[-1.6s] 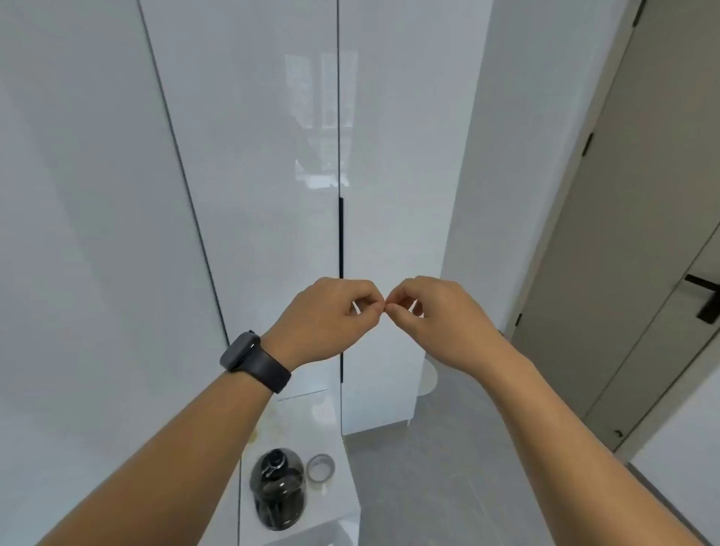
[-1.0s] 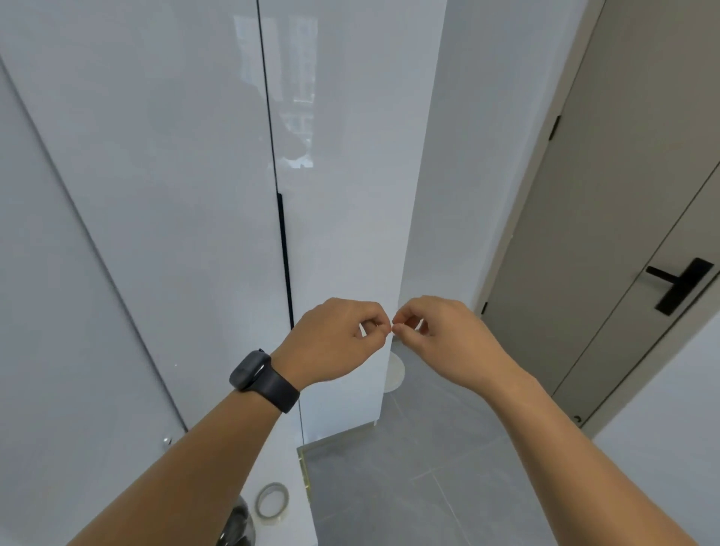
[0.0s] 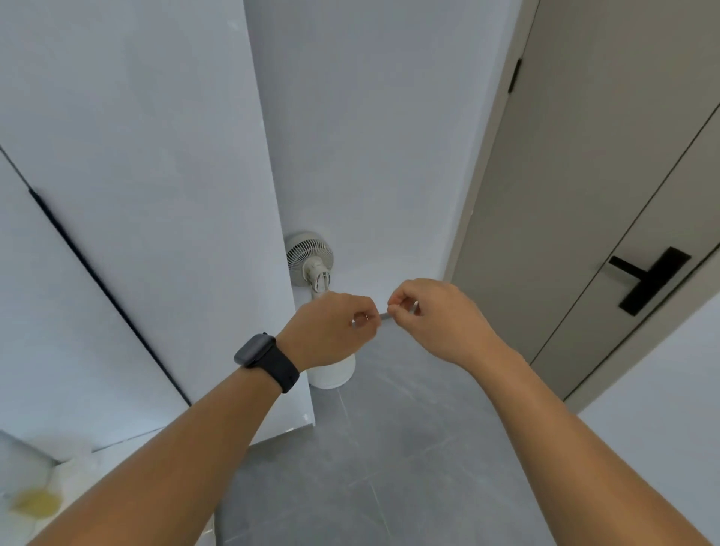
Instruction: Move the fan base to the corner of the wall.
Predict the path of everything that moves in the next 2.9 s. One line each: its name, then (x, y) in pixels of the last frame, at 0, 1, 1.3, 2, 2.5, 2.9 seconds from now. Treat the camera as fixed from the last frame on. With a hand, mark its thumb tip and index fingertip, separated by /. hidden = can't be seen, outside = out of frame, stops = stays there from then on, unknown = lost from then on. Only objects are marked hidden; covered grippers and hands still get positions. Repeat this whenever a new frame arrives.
left hand: (372, 319)/(376, 328) (400, 252)/(402, 259) (404, 261)/(406, 267) (357, 280)/(362, 282) (343, 323)/(347, 329) (328, 355)/(328, 361)
right hand: (394, 306)/(391, 311) (411, 243)/(409, 248) (418, 247)/(417, 250) (372, 258)/(371, 261) (357, 291)/(356, 295) (349, 328)/(353, 329)

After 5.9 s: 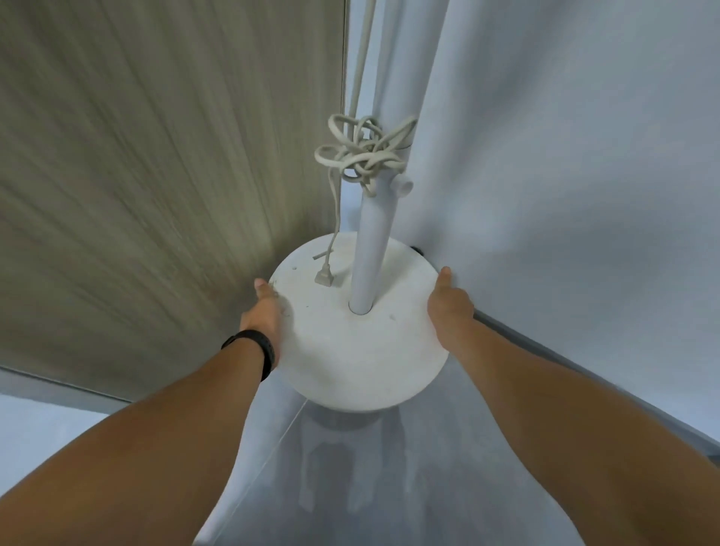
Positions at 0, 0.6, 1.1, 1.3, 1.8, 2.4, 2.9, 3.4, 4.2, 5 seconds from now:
white pedestal fan: (369, 259) outside hidden hidden hidden hidden hidden hidden hidden hidden
left hand: (258, 276)/(256, 308) outside/(198, 43) unknown
right hand: (447, 280)/(461, 285) outside unknown

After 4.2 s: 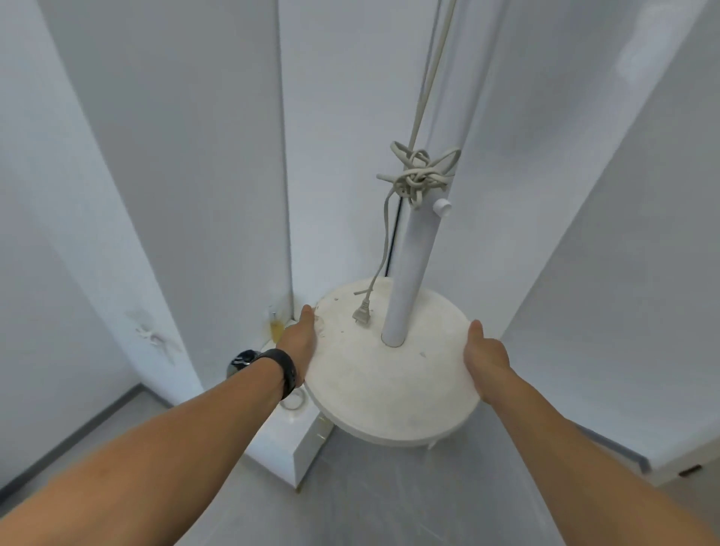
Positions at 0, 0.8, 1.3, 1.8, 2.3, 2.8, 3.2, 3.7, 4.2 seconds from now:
white pedestal fan: (405, 293) (228, 283) (169, 285) (94, 301) (10, 307) outside outside (7, 334) (59, 374)
bundled fan power cord: (419, 176) (196, 187) (102, 198) (10, 217) outside outside outside outside (24, 313)
left hand: (309, 306)/(325, 328) (141, 312)/(164, 331) (65, 305)/(98, 327) outside/(14, 354) outside outside outside outside outside/(8, 408)
right hand: (477, 323)/(470, 354) (303, 289)/(302, 319) (246, 294)/(236, 329) (184, 306)/(189, 341) (102, 310)/(127, 339) (68, 296)/(81, 327) (60, 297)/(74, 325) (77, 327)/(79, 356) (117, 377)/(122, 398)

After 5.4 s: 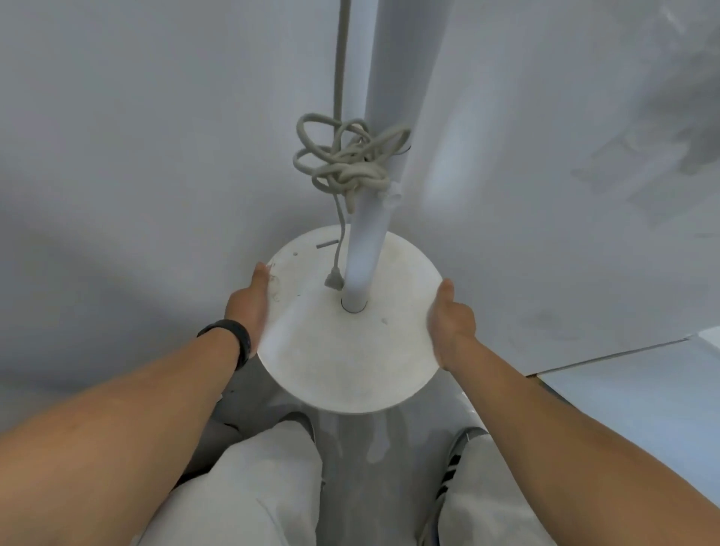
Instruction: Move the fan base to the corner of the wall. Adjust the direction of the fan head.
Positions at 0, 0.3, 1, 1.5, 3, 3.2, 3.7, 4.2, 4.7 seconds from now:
white pedestal fan: (363, 259) (352, 275) (342, 289) (343, 290) (316, 183) (316, 183) (325, 162) (328, 154) (300, 159)
bundled fan power cord: (349, 159) (319, 176) (299, 219) (302, 229) (306, 271) hidden hidden hidden (279, 269)
left hand: (262, 263)/(278, 292) (265, 276)/(278, 301) (279, 294)/(293, 306) (292, 295)/(295, 301) (296, 275)/(306, 274) (313, 299)/(318, 278) (346, 204)/(315, 186) (359, 172)/(305, 156) (323, 209)/(290, 167)
right hand: (449, 279)/(434, 313) (432, 293)/(427, 316) (406, 322)/(399, 319) (394, 308)/(396, 309) (390, 255)/(386, 235) (386, 305)/(376, 277) (411, 210)/(409, 188) (455, 154)/(455, 130) (429, 110)/(556, 12)

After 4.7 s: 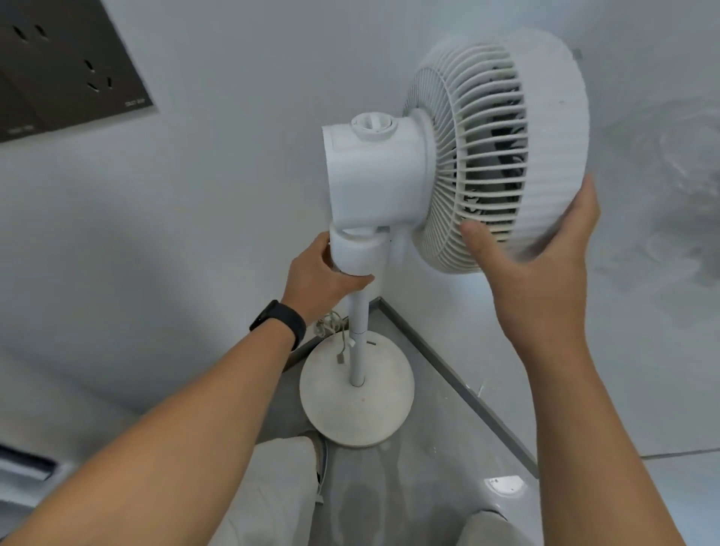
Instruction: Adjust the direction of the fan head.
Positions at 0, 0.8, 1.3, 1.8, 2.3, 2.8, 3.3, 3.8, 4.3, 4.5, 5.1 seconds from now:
white pedestal fan: (366, 242) (383, 231) (349, 228) (413, 236) (448, 272) (395, 291) (345, 316) (309, 283) (315, 317) (333, 312) (362, 347)
bundled fan power cord: (331, 324) (321, 325) (313, 325) hidden hidden hidden hidden hidden hidden hidden hidden
left hand: (371, 276)/(347, 239) (396, 263)/(366, 245) (367, 247)/(324, 210) (528, 285)/(427, 163) (444, 307)/(414, 154) (312, 231)/(299, 133) (213, 218)/(245, 209) (183, 187)/(230, 201) (191, 254)/(186, 233) (333, 348)/(268, 315) (507, 545)/(444, 433)
right hand: (472, 221)/(573, 162) (432, 263)/(537, 212) (386, 256)/(501, 176) (435, 324)/(509, 207) (586, 229)/(629, 201) (558, 249)/(525, 252) (508, 333)/(511, 299) (449, 324)/(478, 272) (492, 334)/(491, 285) (491, 373)/(494, 323) (509, 505)/(507, 435)

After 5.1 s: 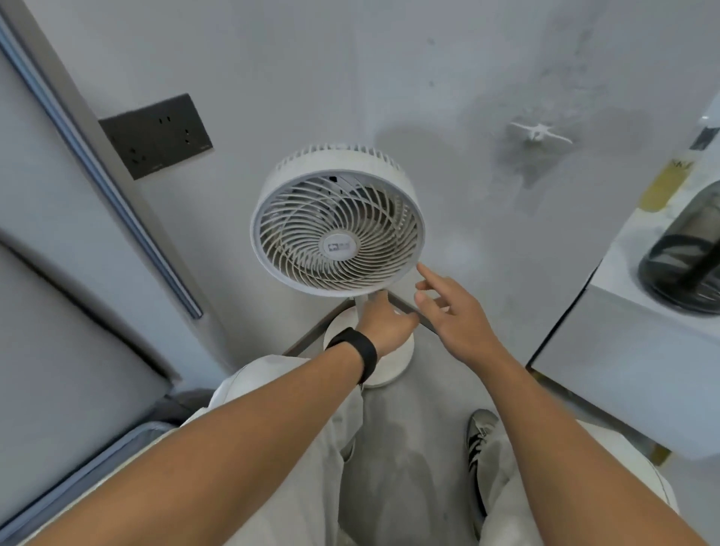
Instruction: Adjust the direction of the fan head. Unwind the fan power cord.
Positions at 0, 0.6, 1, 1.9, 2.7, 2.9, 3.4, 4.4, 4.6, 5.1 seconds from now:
bundled fan power cord: hidden (399, 279) (399, 279) (419, 258) (448, 207) (443, 210) (450, 216) (452, 205) (454, 200) (458, 188)
left hand: (426, 316)/(399, 294) (439, 314)/(421, 304) (404, 296)/(380, 278) (408, 273)/(401, 264) (447, 242)/(447, 238) (452, 239)/(453, 237) (458, 247)/(458, 239) (449, 240)/(459, 238) (449, 236)/(457, 236) (452, 229)/(456, 233)
right hand: (420, 292)/(416, 264) (463, 311)/(458, 317) (448, 311)/(443, 313) (460, 304)/(456, 308) (481, 233)/(472, 233) (484, 231)/(478, 235) (484, 230)/(477, 227) (479, 234)/(468, 230) (465, 238)/(457, 235) (454, 222)/(452, 228)

